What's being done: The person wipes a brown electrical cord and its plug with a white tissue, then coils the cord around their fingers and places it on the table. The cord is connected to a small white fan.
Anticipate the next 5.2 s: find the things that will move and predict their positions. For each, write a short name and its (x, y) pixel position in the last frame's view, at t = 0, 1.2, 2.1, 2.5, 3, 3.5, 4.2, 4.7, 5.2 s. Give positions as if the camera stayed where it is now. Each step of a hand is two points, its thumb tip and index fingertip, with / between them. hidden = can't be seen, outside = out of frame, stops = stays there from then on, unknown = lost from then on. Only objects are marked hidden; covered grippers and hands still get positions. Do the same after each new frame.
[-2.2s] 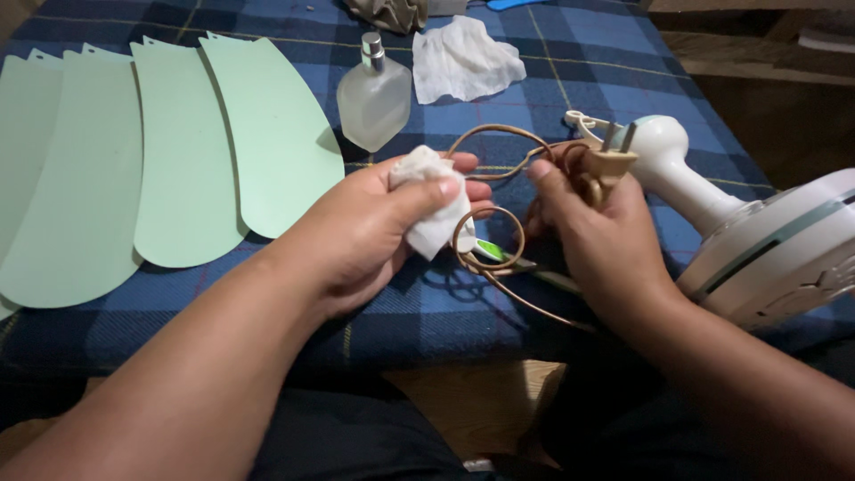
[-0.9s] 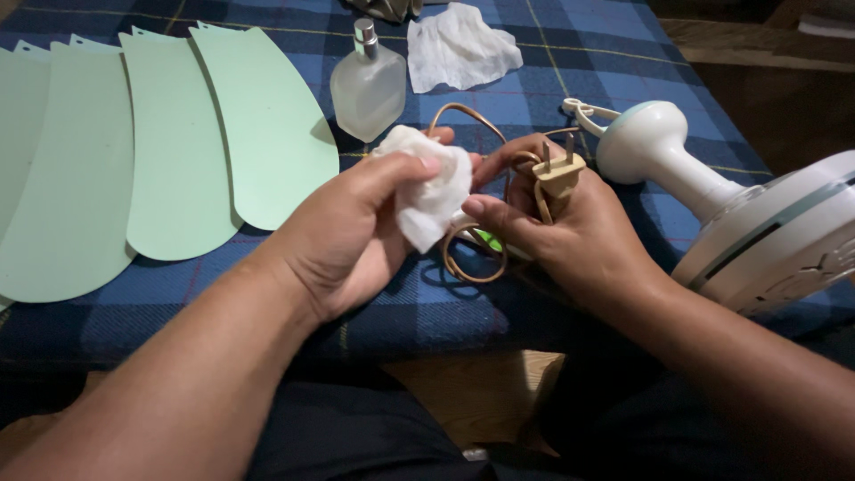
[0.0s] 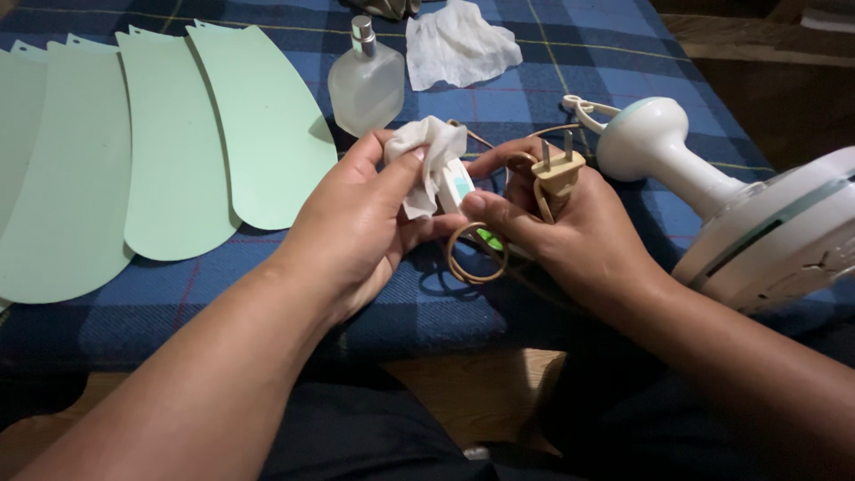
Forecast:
crumpled white tissue: (422, 158) (421, 164) (441, 171) (438, 171) (422, 161) (460, 183) (447, 178) (435, 173) (426, 172)
brown electrical cord with plug and switch: (512, 195) (509, 198) (511, 194) (511, 194) (511, 191) (529, 185) (514, 177) stops
left hand: (414, 144)/(440, 139) (411, 146)/(443, 152) (449, 166)/(460, 160) (450, 149)/(452, 170) (420, 148)/(455, 159) (478, 191)/(484, 170) (450, 147)/(463, 162) (433, 147)/(449, 156) (426, 145)/(443, 152)
right hand: (471, 203)/(474, 181) (469, 216)/(471, 191) (480, 198)/(471, 178) (479, 200)/(471, 179) (469, 221)/(466, 185) (505, 175)/(506, 146) (493, 181)/(488, 148) (476, 204)/(479, 188) (511, 176)/(513, 170)

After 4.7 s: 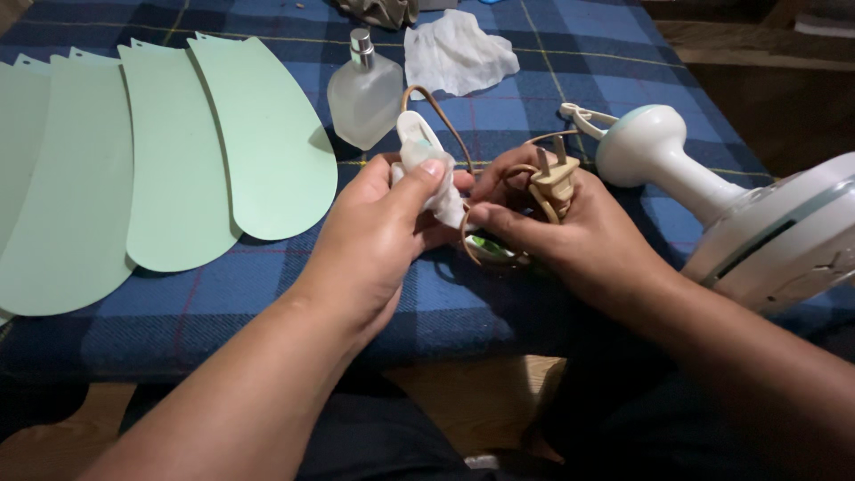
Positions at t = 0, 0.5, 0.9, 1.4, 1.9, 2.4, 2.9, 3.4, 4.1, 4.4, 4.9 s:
crumpled white tissue: (434, 184) (425, 183) (419, 170) (449, 185) (461, 191) (493, 213) (472, 206) (485, 209) (480, 210) (479, 200) (474, 212)
brown electrical cord with plug and switch: (512, 194) (511, 191) (507, 195) (505, 222) (518, 221) (531, 192) (517, 199) (525, 191) (531, 183) (527, 178) (525, 178)
left hand: (433, 159)/(448, 167) (425, 157)/(442, 164) (420, 151)/(437, 158) (467, 202)/(472, 174) (476, 210)/(488, 200) (509, 236)/(505, 232) (494, 189)/(499, 206) (510, 207)/(497, 239) (499, 212)/(493, 235) (495, 213)/(495, 231) (492, 191)/(502, 225)
right hand: (475, 214)/(478, 198) (510, 187)/(511, 180) (541, 161)/(535, 175) (495, 182)/(497, 205) (506, 163)/(507, 197) (593, 118)/(565, 129) (499, 184)/(479, 180) (522, 170)/(499, 182) (516, 173)/(498, 183) (545, 150)/(525, 169) (537, 154)/(522, 168)

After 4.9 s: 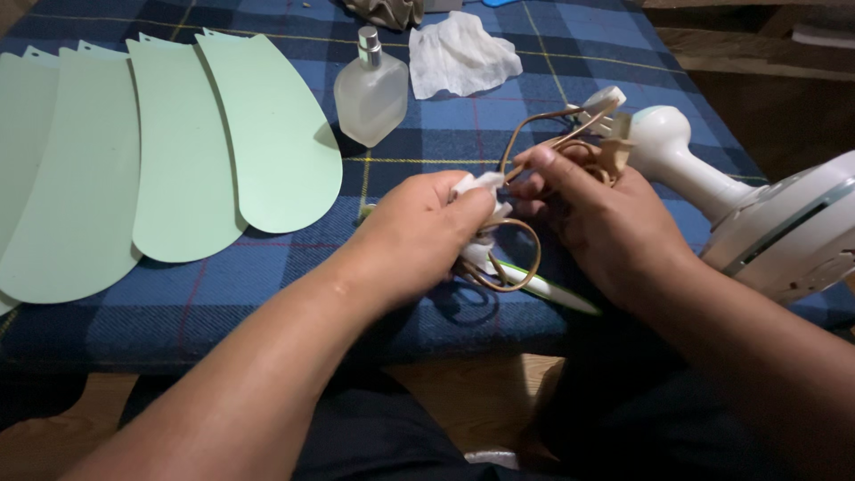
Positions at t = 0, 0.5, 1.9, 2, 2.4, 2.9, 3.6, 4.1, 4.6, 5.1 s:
crumpled white tissue: (481, 207) (497, 211) (507, 216) (513, 216) (479, 192) (444, 167) (450, 170) (460, 178) (459, 170) (479, 196)
brown electrical cord with plug and switch: (532, 174) (539, 168) (538, 178) (545, 178) (517, 184) (503, 172) (513, 184) (504, 179) (507, 177) (517, 175)
left hand: (499, 187)/(508, 220) (511, 222)/(506, 234) (519, 242)/(512, 234) (521, 235)/(514, 228) (502, 190)/(514, 201) (454, 161)/(474, 166) (465, 152)/(478, 169) (487, 174)/(494, 165) (465, 147)/(483, 164) (511, 197)/(494, 198)
right hand: (544, 151)/(529, 165) (536, 164)/(528, 171) (560, 160)/(550, 169) (569, 154)/(553, 165) (524, 183)/(509, 166) (520, 180)/(504, 191) (535, 198)/(520, 191) (508, 192)/(489, 185) (499, 201)/(496, 219) (517, 186)/(502, 190)

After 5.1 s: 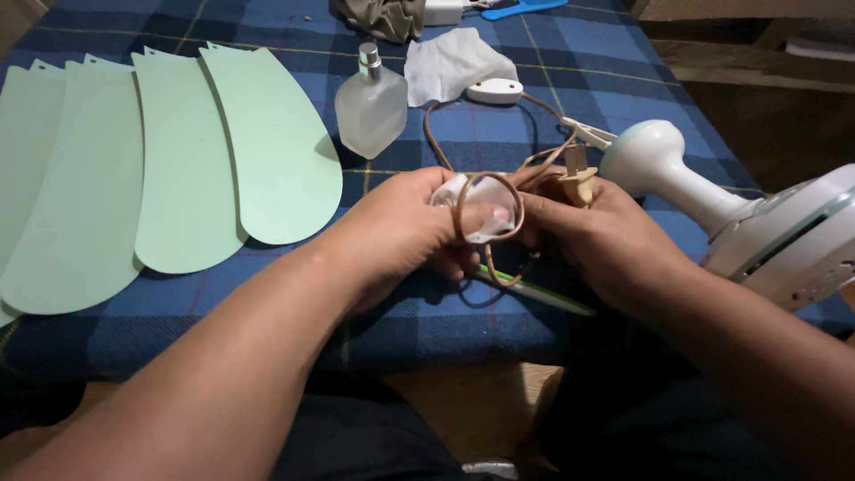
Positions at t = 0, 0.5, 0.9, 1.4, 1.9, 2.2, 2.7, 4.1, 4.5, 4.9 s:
crumpled white tissue: (478, 207) (480, 195) (462, 178) (465, 188) (470, 196) (467, 185) (458, 172) (442, 168) (453, 186) (455, 198)
brown electrical cord with plug and switch: (516, 187) (516, 182) (520, 178) (512, 184) (513, 184) (513, 186) (511, 192) (512, 188) (513, 198) (505, 203)
left hand: (510, 209)/(493, 210) (488, 186)/(500, 228) (506, 192)/(497, 229) (483, 169)/(483, 225) (479, 158)/(487, 221) (452, 204)/(486, 201) (482, 176)/(489, 199) (460, 168)/(466, 173) (494, 198)/(484, 203) (471, 167)/(481, 211)
right hand: (516, 198)/(500, 202) (539, 172)/(526, 176) (529, 185)/(520, 191) (519, 193)/(513, 198) (525, 192)/(519, 198) (524, 188)/(523, 197) (519, 202)/(517, 204) (534, 188)/(530, 194) (513, 218)/(506, 210) (515, 213)/(515, 215)

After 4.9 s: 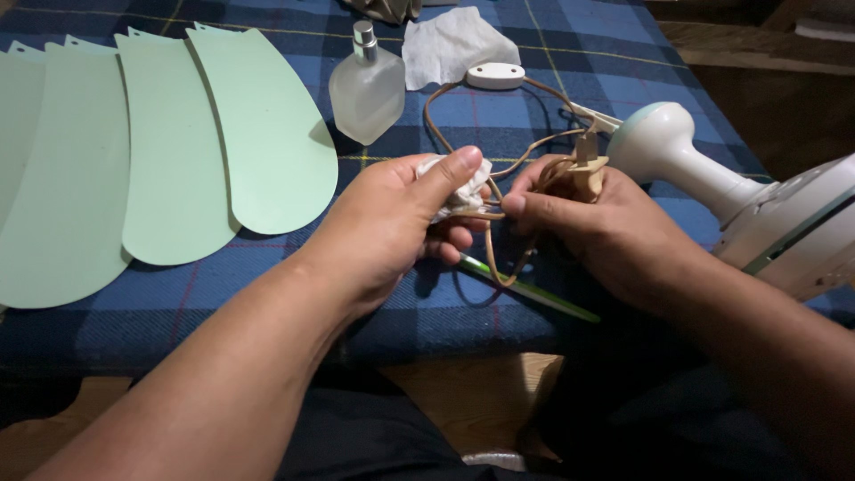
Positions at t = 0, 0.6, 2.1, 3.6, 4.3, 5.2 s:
crumpled white tissue: (456, 186) (460, 174) (449, 159) (437, 168) (418, 187) (472, 174)
brown electrical cord with plug and switch: (508, 190) (511, 191) (514, 190) (518, 192) (518, 181) (525, 169)
left hand: (472, 152)/(482, 198) (484, 173)/(490, 176) (464, 165)/(481, 158) (469, 159)/(476, 172) (444, 150)/(473, 142) (471, 183)/(490, 182)
right hand: (518, 201)/(518, 203) (530, 192)/(525, 194) (532, 189)/(525, 194) (539, 187)/(532, 188) (543, 178)/(537, 177) (561, 163)/(543, 149)

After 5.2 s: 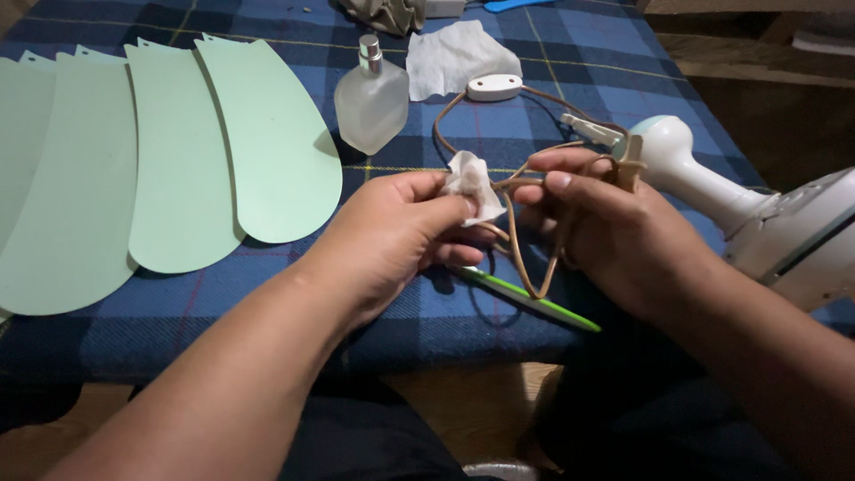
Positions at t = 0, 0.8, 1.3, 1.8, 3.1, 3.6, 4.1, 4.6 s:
crumpled white tissue: (472, 188) (490, 214) (486, 218) (484, 219) (501, 235) (494, 236) (470, 223) (476, 230)
brown electrical cord with plug and switch: (524, 183) (526, 182) (524, 177) (514, 166) (551, 175) (561, 177) (534, 168) (531, 171)
left hand: (471, 197)/(489, 196) (484, 189)/(498, 204) (489, 194)/(487, 209) (489, 203)/(490, 208) (517, 231)/(503, 250) (512, 227)/(512, 246) (490, 205)/(503, 226) (499, 220)/(504, 232)
right hand: (559, 178)/(541, 164) (561, 176)/(536, 157) (576, 169)/(557, 152) (552, 173)/(520, 163) (568, 166)/(584, 173) (586, 164)/(571, 168) (518, 203)/(485, 188) (521, 203)/(485, 194)

